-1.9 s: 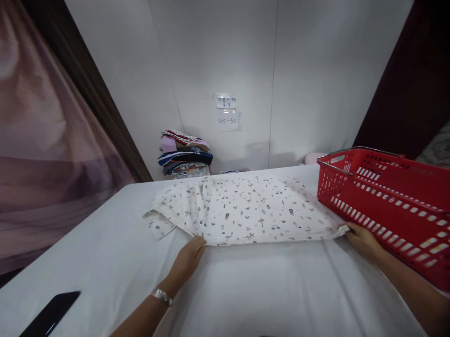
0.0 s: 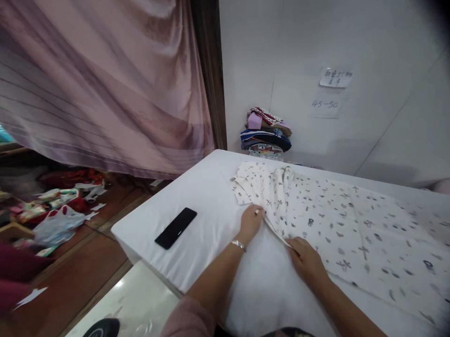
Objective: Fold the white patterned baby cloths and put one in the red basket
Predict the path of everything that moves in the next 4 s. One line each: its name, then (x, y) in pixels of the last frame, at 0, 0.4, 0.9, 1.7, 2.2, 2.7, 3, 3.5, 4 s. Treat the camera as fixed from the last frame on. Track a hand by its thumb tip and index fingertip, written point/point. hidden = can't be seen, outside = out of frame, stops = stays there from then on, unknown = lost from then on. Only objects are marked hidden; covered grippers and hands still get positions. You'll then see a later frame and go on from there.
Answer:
left hand: (262, 212)/(265, 211) (253, 188)/(253, 191) (249, 185)/(247, 190) (262, 200)/(258, 207) (259, 202)/(255, 206) (258, 202)/(253, 202) (256, 204)/(255, 203) (242, 210)/(240, 206) (238, 218)/(239, 213)
right hand: (292, 248)/(283, 242) (290, 249)/(283, 244) (291, 248)/(283, 244) (292, 249)/(283, 243) (292, 249)/(284, 242) (292, 248)/(283, 244) (292, 248)/(283, 245) (294, 258)/(283, 255) (291, 264)/(280, 258)

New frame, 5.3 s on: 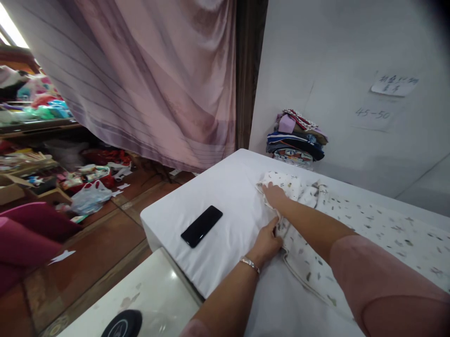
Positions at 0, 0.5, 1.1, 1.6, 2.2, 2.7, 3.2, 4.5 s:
white patterned baby cloth: (352, 222) (395, 255) (414, 254) (409, 266) (404, 256) (395, 256) (399, 244) (394, 249)
left hand: (279, 242)/(283, 218) (291, 260)/(311, 248) (298, 267)/(314, 251) (297, 274)/(319, 265) (296, 273)/(318, 260) (296, 275)/(319, 265) (299, 275)/(317, 263) (263, 209)/(267, 209)
right hand: (268, 195)/(263, 187) (323, 220)/(322, 215) (316, 205)/(320, 189) (325, 232)/(328, 215) (320, 200)/(312, 196) (296, 228)/(284, 219) (302, 200)/(302, 193) (274, 220)/(272, 199)

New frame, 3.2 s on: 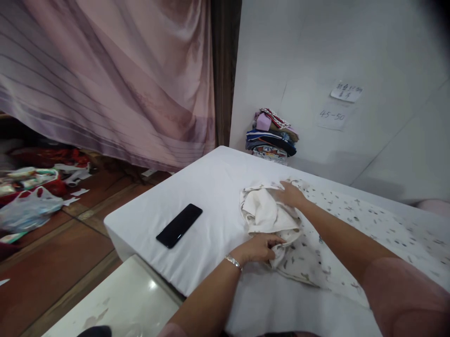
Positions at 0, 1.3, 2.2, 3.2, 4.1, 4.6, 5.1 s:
white patterned baby cloth: (348, 220) (344, 224) (349, 229) (344, 234) (332, 237) (333, 239) (338, 240)
left hand: (275, 259)/(289, 246) (241, 203)/(246, 202) (250, 214)/(253, 207) (256, 221)/(246, 230) (268, 235)/(256, 242) (267, 238)/(266, 230) (270, 241)/(273, 235)
right hand: (277, 192)/(277, 186) (252, 212)/(250, 193) (286, 213)/(277, 211) (283, 188)/(279, 184) (254, 211)/(251, 212) (252, 224)/(249, 223) (256, 221)/(254, 228)

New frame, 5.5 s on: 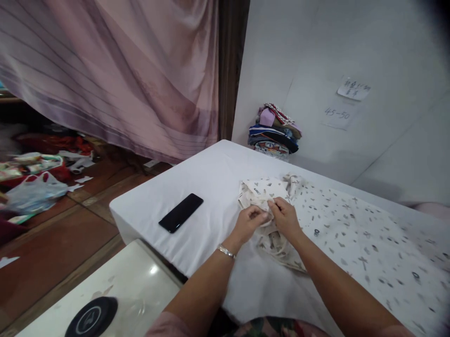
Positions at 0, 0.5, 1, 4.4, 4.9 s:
white patterned baby cloth: (336, 232) (335, 233) (333, 232) hidden (293, 218)
right hand: (269, 202)/(272, 212) (269, 205)/(267, 209) (267, 212)/(262, 207) unknown

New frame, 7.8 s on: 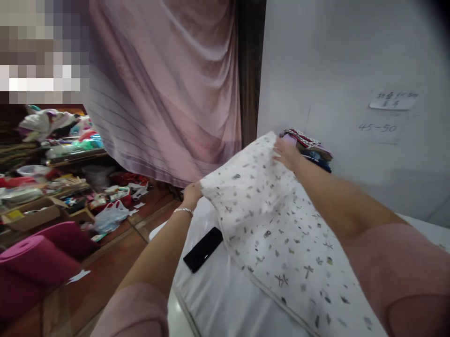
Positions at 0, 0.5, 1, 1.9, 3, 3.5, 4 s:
white patterned baby cloth: (295, 239) (297, 238) (297, 238) (327, 265) (328, 263) (324, 260) (312, 251)
left hand: (206, 186)/(208, 193) (182, 207)/(186, 215) unknown
right hand: (275, 146)/(274, 145) (277, 298)/(267, 272) (274, 312)/(264, 279) (291, 314)/(281, 296) (291, 310)/(285, 309) (290, 317)/(281, 314) unknown

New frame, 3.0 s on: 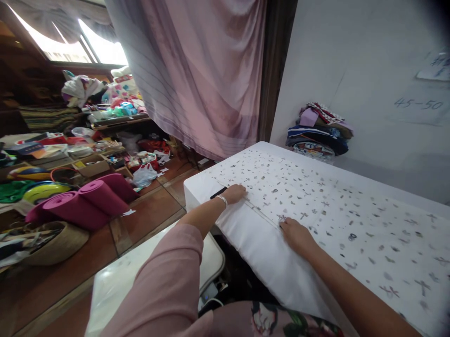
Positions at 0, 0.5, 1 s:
white patterned baby cloth: (320, 206) (317, 203) (309, 199)

